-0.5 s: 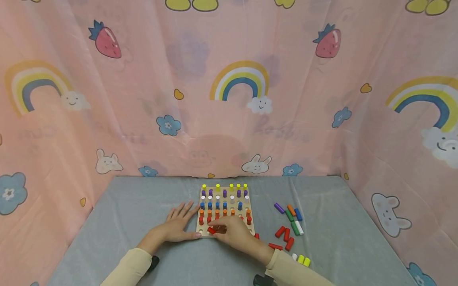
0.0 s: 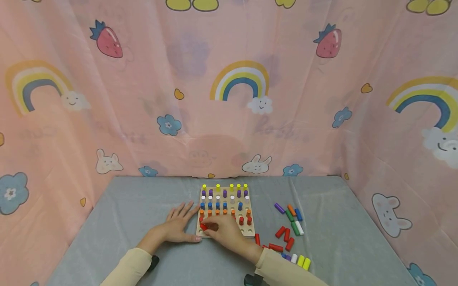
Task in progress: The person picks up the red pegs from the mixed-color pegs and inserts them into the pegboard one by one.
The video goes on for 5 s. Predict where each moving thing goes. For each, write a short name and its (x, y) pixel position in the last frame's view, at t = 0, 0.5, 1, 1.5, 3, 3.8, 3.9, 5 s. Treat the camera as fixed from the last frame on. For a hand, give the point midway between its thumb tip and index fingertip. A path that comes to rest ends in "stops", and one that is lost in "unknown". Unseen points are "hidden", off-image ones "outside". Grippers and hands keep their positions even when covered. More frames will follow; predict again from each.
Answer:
right hand: (209, 226) (205, 225) (205, 225) (205, 228) (253, 222) (278, 224) (279, 226) (280, 228)

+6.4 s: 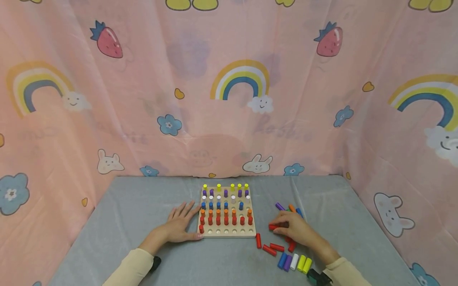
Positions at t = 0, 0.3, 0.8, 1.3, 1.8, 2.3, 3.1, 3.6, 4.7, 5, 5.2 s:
red peg: (274, 227) (266, 228) (253, 230) (241, 230) (228, 229) (218, 230) (211, 229) stops
right hand: (276, 227) (268, 228) (256, 230) (244, 231) (232, 230) (222, 229) (215, 229) (213, 226) (215, 227) stops

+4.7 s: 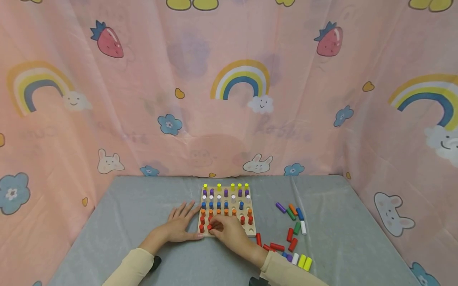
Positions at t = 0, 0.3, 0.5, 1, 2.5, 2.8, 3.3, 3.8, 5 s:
red peg: (290, 234) (290, 234) (290, 234) (290, 234) (289, 234) (286, 233) (285, 233) (284, 233) (270, 231)
right hand: (216, 227) (216, 227) (218, 226) (233, 227) (291, 231) (289, 231) (288, 231) (288, 231) (274, 230)

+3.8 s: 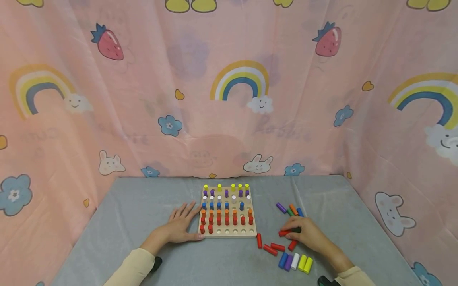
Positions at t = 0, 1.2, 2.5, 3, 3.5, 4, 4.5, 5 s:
red peg: (284, 233) (270, 231) (235, 231) (224, 230) (218, 227) (217, 225) (219, 228) (219, 229)
right hand: (288, 231) (274, 230) (239, 231) (229, 230) (223, 227) (222, 224) (223, 227) (225, 226)

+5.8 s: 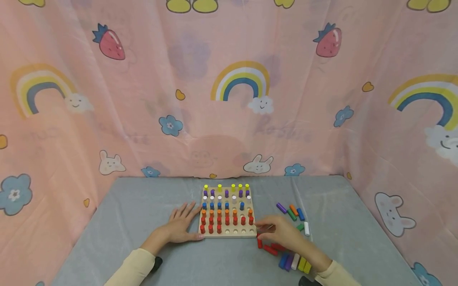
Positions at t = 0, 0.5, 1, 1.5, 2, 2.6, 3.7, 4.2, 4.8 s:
red peg: (277, 247) (277, 247) (276, 247) (276, 246) (266, 238) (251, 229) (233, 224) (229, 225) (227, 226)
right hand: (262, 229) (277, 242) (279, 246) (278, 245) (269, 236) (254, 230) (237, 224) (234, 226) (233, 226)

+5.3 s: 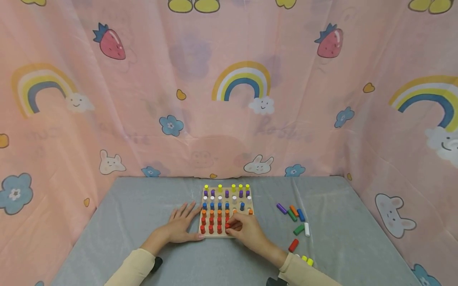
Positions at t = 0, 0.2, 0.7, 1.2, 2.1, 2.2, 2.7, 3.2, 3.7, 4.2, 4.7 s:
right hand: (233, 227) (233, 227) (233, 227) (242, 225) (269, 240) (270, 243) (272, 248) (273, 248) (273, 247) (272, 247) (270, 244)

